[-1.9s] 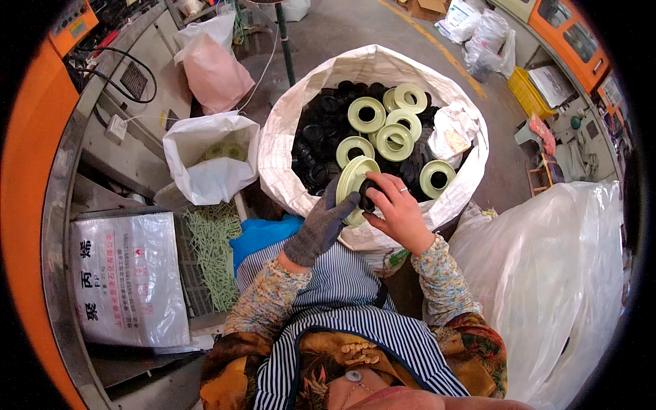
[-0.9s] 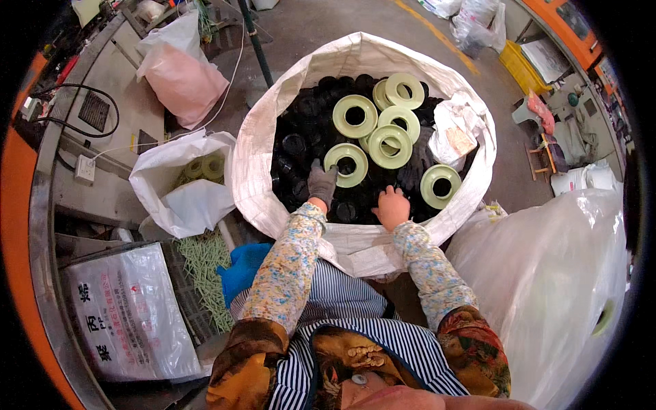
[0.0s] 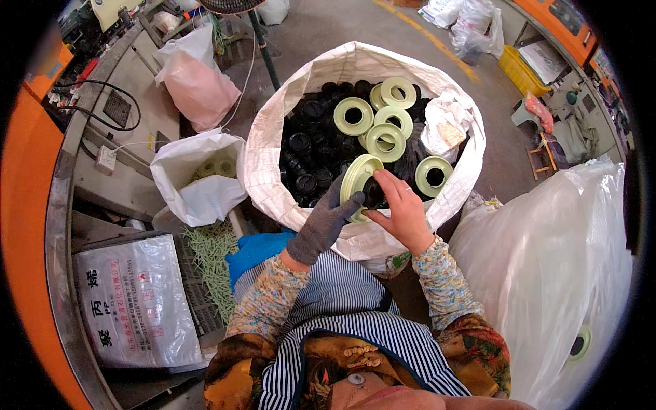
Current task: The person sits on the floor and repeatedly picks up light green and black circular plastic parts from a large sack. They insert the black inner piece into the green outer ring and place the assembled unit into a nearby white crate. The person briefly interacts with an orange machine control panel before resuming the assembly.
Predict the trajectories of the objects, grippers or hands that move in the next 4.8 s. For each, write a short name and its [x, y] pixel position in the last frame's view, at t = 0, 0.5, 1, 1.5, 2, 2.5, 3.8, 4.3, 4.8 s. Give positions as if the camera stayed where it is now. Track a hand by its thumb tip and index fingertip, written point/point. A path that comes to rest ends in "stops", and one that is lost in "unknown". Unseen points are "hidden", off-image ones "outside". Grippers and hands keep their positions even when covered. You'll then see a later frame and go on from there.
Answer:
light green plastic ring: [361, 186] [396, 188] hidden hidden hidden hidden hidden hidden hidden
black plastic cap: [373, 193] [394, 186] hidden hidden hidden hidden hidden hidden hidden
light green plastic ring: [385, 142] [385, 142] [387, 142] [324, 187] [330, 186] [338, 202] [344, 204] [342, 195] [340, 202]
black plastic cap: hidden hidden hidden hidden [340, 186] [351, 205] [354, 210] [356, 200] [354, 209]
left hand: [360, 202]/[360, 176] [335, 208]/[327, 188] [341, 197]/[341, 188] [326, 195]/[321, 180] [331, 204]/[326, 182] [337, 227]/[335, 191] [339, 216]/[335, 190] [347, 207]/[332, 178] [338, 211]/[336, 188]
right hand: [369, 210]/[378, 174] [419, 186]/[402, 179] [383, 163]/[380, 145] [371, 177]/[376, 172] [346, 204]/[345, 191] [358, 222]/[351, 211] [357, 223]/[348, 190] [351, 225]/[360, 181] [364, 226]/[345, 197]

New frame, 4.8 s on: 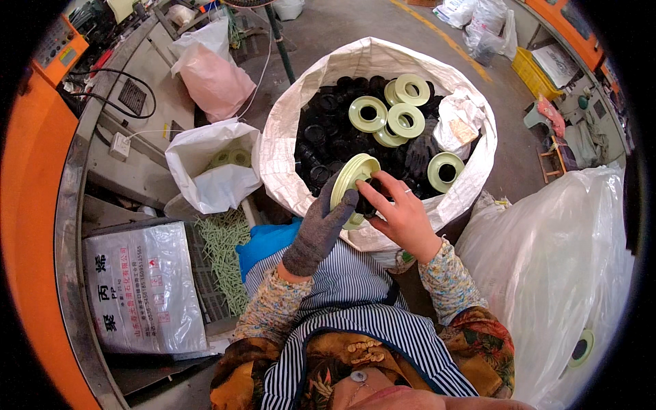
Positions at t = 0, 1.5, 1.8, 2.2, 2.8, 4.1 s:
light green plastic ring: [355, 189] [356, 192] [353, 193] [348, 189] [339, 188] [364, 198]
left hand: [353, 198]/[351, 176] [357, 208]/[352, 180] [347, 208]/[345, 178] [348, 204]/[340, 180] [336, 206]/[336, 183] [358, 212]/[354, 189]
right hand: [377, 215]/[360, 184] [371, 216]/[359, 186] [372, 215]/[359, 192] [359, 221]/[361, 182] [369, 217]/[365, 180] [370, 219]/[381, 179]

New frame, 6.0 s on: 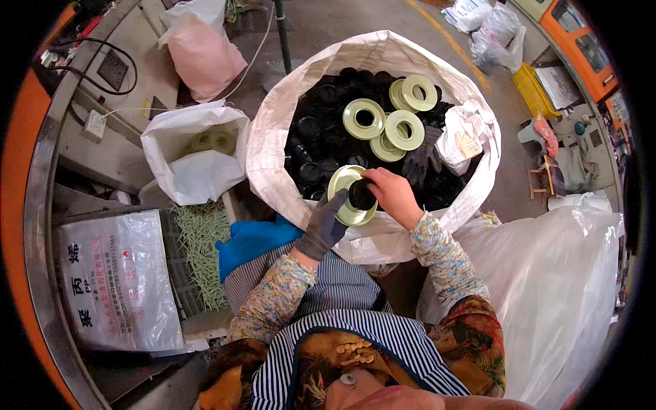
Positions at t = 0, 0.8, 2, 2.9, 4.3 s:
light green plastic ring: [352, 195] [353, 209] hidden hidden hidden
black plastic cap: [362, 195] [367, 217] hidden hidden hidden
light green plastic ring: [364, 118] [364, 118] [364, 118] [311, 182] [349, 193]
left hand: [346, 205]/[347, 189] [348, 233]/[359, 202] [351, 206]/[344, 187] [311, 194]/[308, 176] [333, 205]/[339, 177]
right hand: [372, 184]/[367, 174] [368, 236]/[367, 189] [506, 177]/[483, 151] [361, 163]/[358, 158] [356, 202]/[359, 186]

